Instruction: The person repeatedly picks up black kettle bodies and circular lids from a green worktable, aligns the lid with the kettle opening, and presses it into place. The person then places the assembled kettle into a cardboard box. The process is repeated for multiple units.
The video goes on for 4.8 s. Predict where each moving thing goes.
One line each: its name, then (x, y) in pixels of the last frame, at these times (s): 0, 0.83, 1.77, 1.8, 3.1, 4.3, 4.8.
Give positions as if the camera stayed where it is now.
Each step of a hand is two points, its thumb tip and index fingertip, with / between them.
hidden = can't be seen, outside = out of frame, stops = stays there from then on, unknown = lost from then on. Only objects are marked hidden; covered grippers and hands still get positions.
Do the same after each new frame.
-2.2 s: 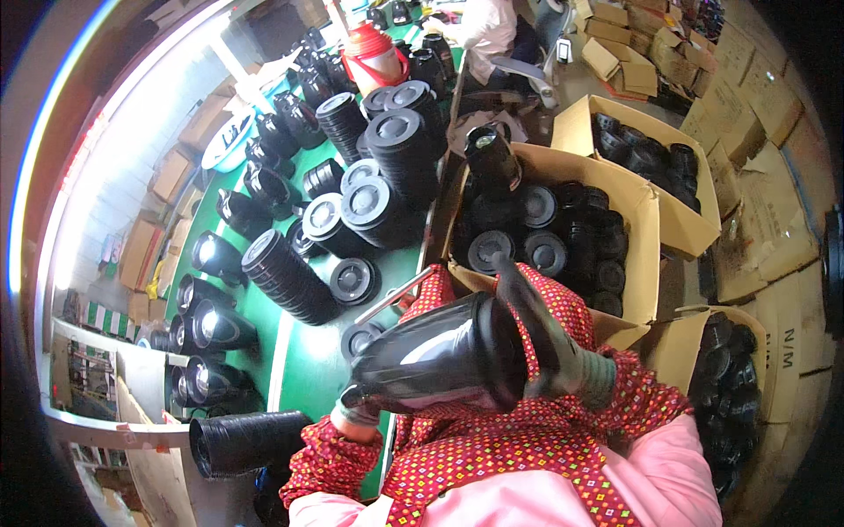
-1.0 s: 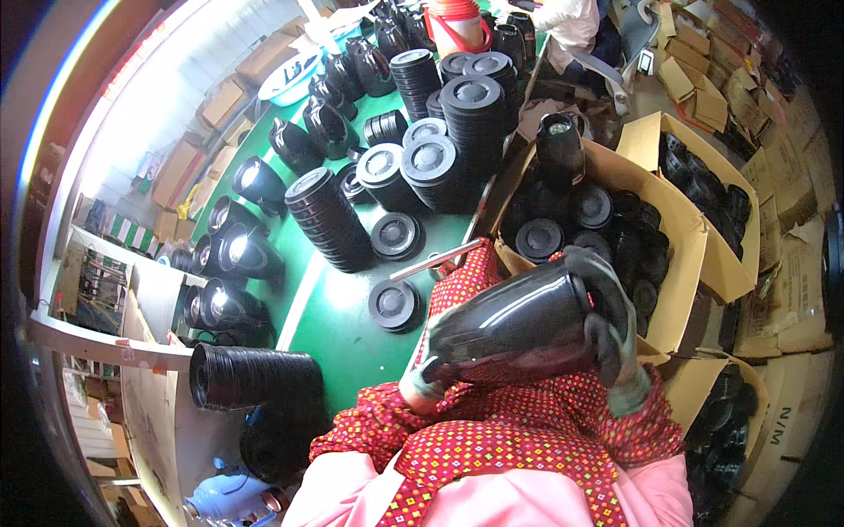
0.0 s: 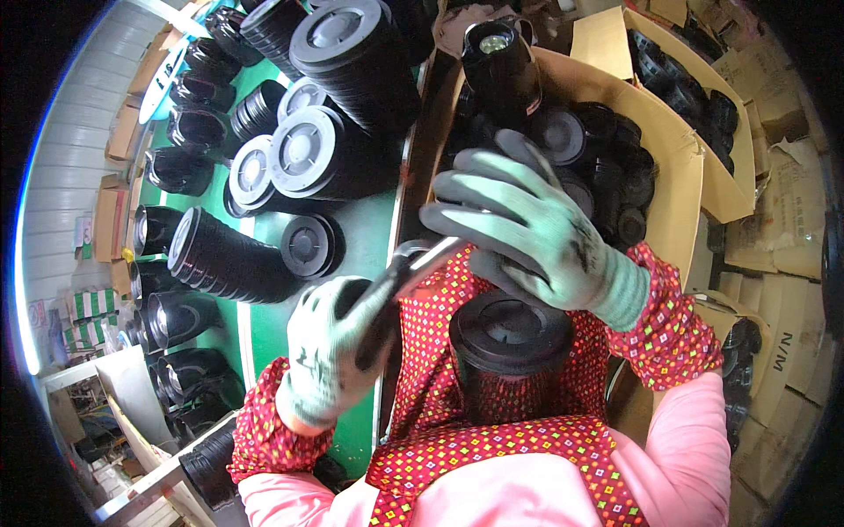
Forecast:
black kettle body: (509, 382) (509, 382) (509, 382) (509, 382) (382, 292) (176, 206) (176, 206)
black kettle body: (158, 229) (158, 229) (158, 229) (158, 229) (158, 229) (160, 219) (94, 224)
metal T-handle wrench: (429, 263) (537, 293) (494, 299) (493, 298) (364, 255) stops
left hand: (379, 325)/(391, 264) (583, 432)/(627, 359) (443, 279)/(444, 243) (445, 271)/(446, 240) (362, 408)/(322, 346) (158, 231)/(151, 226) (115, 226)/(101, 228)
right hand: (476, 259)/(437, 217) (529, 268)/(514, 251) (538, 310)/(525, 248) (544, 316)/(527, 247) (537, 173)/(483, 166) (382, 272)/(382, 273) (369, 289)/(366, 277)

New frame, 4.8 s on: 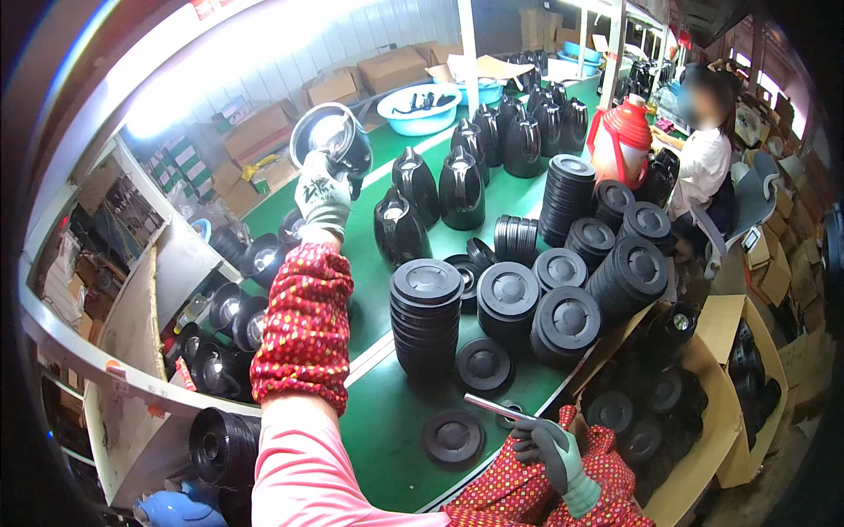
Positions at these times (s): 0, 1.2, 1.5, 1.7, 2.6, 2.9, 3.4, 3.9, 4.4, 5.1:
black kettle body: (332, 142) (470, 486) (394, 467) (391, 455) (493, 494) (525, 507) outside outside (577, 522) (574, 496)
round black lid: (484, 365) (484, 365) (482, 358) (483, 357) (568, 508) (609, 521) outside outside outside (641, 496)
left hand: (350, 172)/(338, 155) (461, 484)/(489, 443) (407, 452)/(432, 419) (400, 447)/(424, 419) (467, 475)/(495, 455) (491, 494)/(502, 463) (503, 505)/(504, 465) (518, 512)/(523, 489) (539, 493)/(536, 452) (514, 466)/(526, 451)
right hand: (537, 430)/(525, 418) (515, 479)/(490, 453) (463, 381)/(489, 338) (465, 378)/(490, 332) outside/(585, 458) outside/(622, 466) outside/(639, 481) (639, 505)/(617, 462) (652, 508)/(640, 462) (643, 491)/(637, 461)

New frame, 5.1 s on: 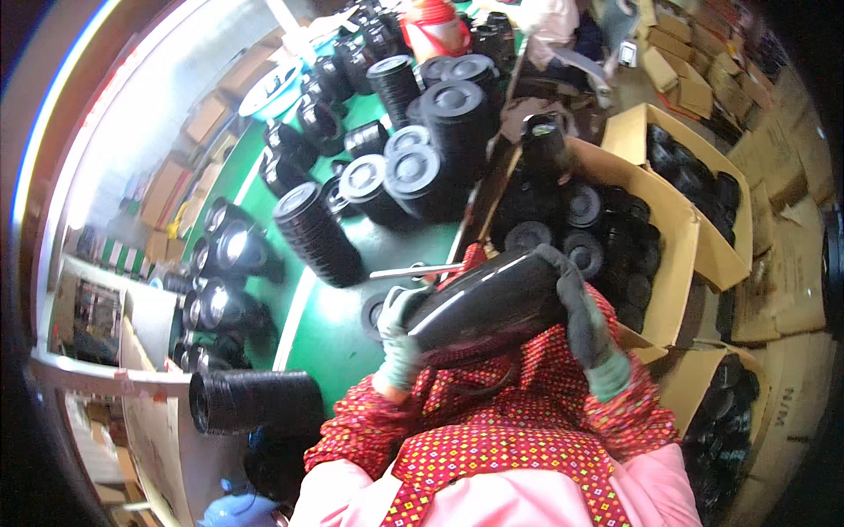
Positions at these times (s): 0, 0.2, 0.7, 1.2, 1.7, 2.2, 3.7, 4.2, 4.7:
black kettle body: (485, 310) (514, 334) (522, 350) (541, 319) stops
round black lid: (557, 283) (542, 285) (524, 304) (544, 282) stops
metal T-handle wrench: (417, 271) (417, 271) (425, 274) (518, 277) (534, 290) (540, 289) (541, 296) (550, 290) (530, 251)
left hand: (429, 311)/(431, 292) (485, 389)/(496, 354) (397, 285)/(408, 255) (490, 275)/(504, 239) (608, 315)/(611, 296) (522, 241)/(532, 257) (617, 322)/(613, 313) (491, 258)/(516, 289) (503, 244)/(515, 248)
right hand: (563, 281)/(543, 257) (540, 279)/(537, 267) (535, 297)/(530, 286) (522, 246)/(513, 239) (538, 268)/(522, 272) (555, 306)/(541, 264) (512, 253)/(515, 272) (555, 302)/(563, 274) (554, 272)/(555, 223)

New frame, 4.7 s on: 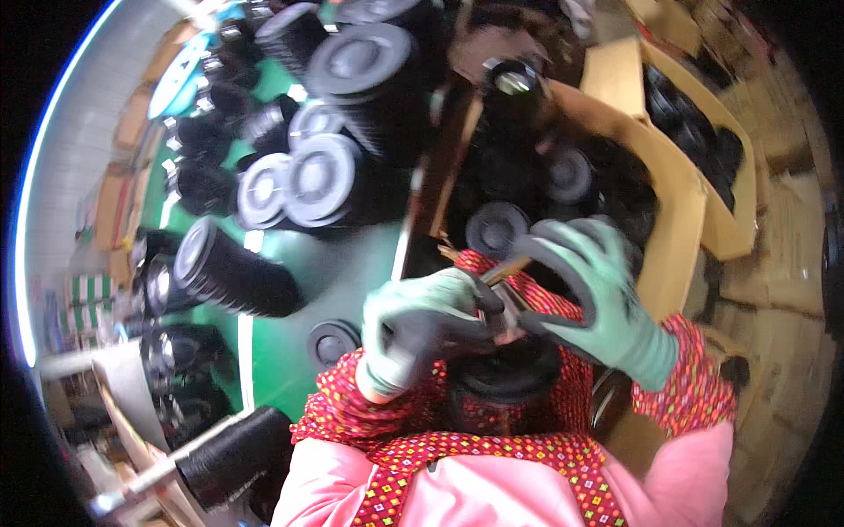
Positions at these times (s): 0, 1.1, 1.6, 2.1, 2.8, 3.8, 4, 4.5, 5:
black kettle body: (504, 402) (388, 338) (112, 181) (174, 193) stops
black kettle body: (171, 285) (171, 285) (171, 285) (171, 285) (168, 286) (331, 407) (338, 372) (313, 357) (330, 419)
round black lid: (319, 179) (319, 179) (319, 179) (319, 179) (319, 179) (319, 179) (319, 179) (307, 182) (371, 422)
metal T-handle wrench: (498, 283) (309, 306) stops
left hand: (454, 337)/(473, 335) (336, 434)/(322, 409) (132, 193)/(132, 188) (180, 189)/(180, 195) (196, 275)/(171, 271) (340, 400)/(328, 335) (343, 376)/(338, 318) (325, 357)/(329, 318) (362, 376)/(369, 342)
right hand: (533, 324)/(537, 253) (435, 286)/(409, 258) (383, 346)/(372, 322) (387, 351)/(369, 335) (379, 339)/(372, 326) (392, 363)/(372, 331) (326, 335)/(318, 288) (312, 224)/(286, 161) (382, 466)/(347, 352)

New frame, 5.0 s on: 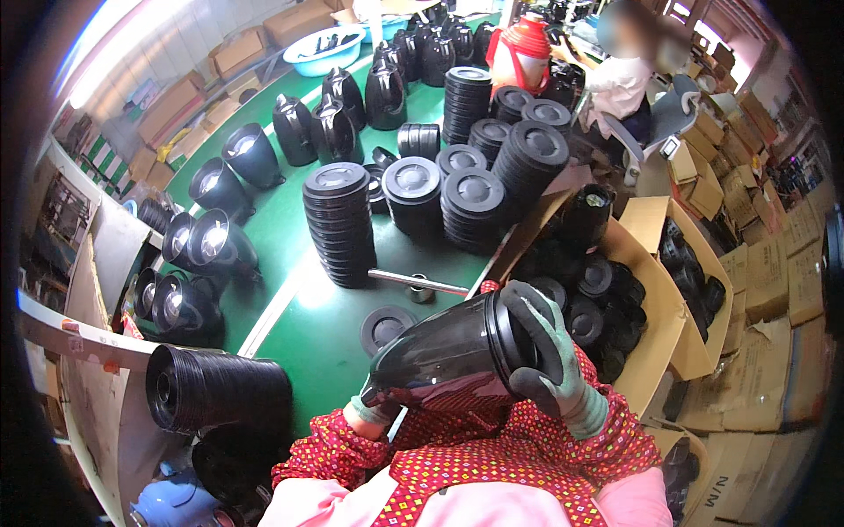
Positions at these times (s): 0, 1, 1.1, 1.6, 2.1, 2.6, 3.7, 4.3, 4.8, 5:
black kettle body: (442, 356) (544, 376) (549, 390) (511, 390) (511, 399) (522, 375) (567, 389) stops
round black lid: (514, 343) (629, 360) (621, 370) (591, 389) (587, 404) (587, 383) (588, 359) stops
metal T-handle wrench: (419, 283) (419, 283) (419, 283) (419, 283) (419, 283) hidden (439, 283) (512, 308) (586, 332) (589, 334)
left hand: (432, 354)/(444, 331) (428, 336)/(428, 307) (458, 359)/(445, 320) (470, 383)/(468, 346) (453, 383)/(452, 347) (475, 350)/(482, 320) (404, 299)/(426, 272) (612, 383)/(630, 354) (590, 360)/(576, 371) (603, 350)/(599, 330)
right hand: (506, 386)/(510, 291) (629, 374)/(600, 306) (624, 362)/(593, 308) (583, 378)/(563, 336) (586, 367)/(556, 329) (591, 355)/(567, 326) (561, 342)/(557, 324) (568, 328)/(559, 313) (570, 362)/(571, 328) (573, 371)/(571, 334)

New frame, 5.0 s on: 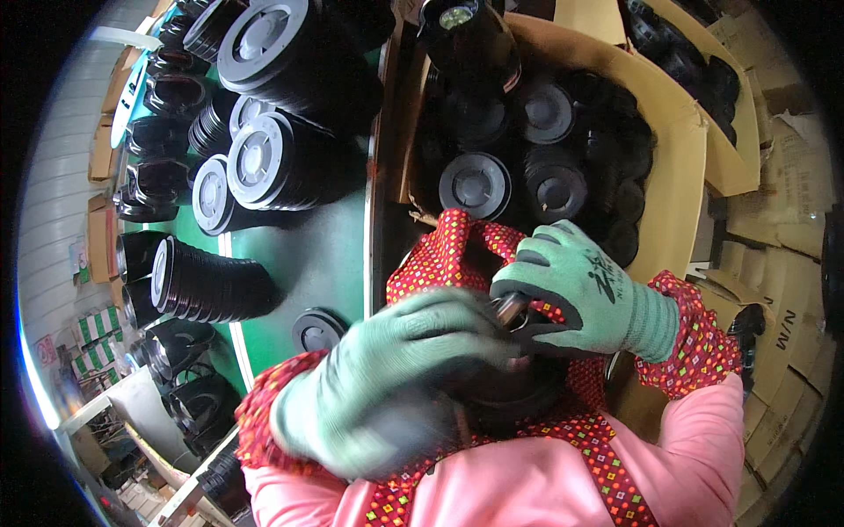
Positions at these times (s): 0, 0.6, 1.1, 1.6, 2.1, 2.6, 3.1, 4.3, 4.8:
black kettle body: (508, 411) (508, 411) (508, 411) (508, 411) (508, 411) (508, 411) (472, 392) (155, 234) (150, 239)
black kettle body: (136, 253) (136, 253) (136, 253) (136, 253) (136, 253) (136, 253) (136, 253) (136, 253) (142, 236)
round black lid: (512, 382) (512, 382) (512, 382) (512, 382) (512, 382) (512, 382) (476, 355) hidden hidden
metal T-handle wrench: (509, 311) (491, 287) (519, 299) (485, 306) (508, 303) (375, 265) (303, 271) stops
left hand: (473, 441)/(500, 344) (465, 255)/(478, 225) (473, 340)/(493, 297) (611, 378)/(605, 344) (413, 456)/(409, 409) (418, 352)/(400, 346) (383, 274)/(367, 240) (177, 232)/(179, 241) (151, 236)/(141, 240)
right hand: (521, 343)/(500, 284) (513, 359)/(514, 259) (468, 227)/(439, 217) (458, 323)/(425, 310) (524, 353)/(521, 291) (521, 301)/(508, 218) (518, 384)/(503, 311) (377, 289)/(369, 268) (385, 313)/(367, 294)

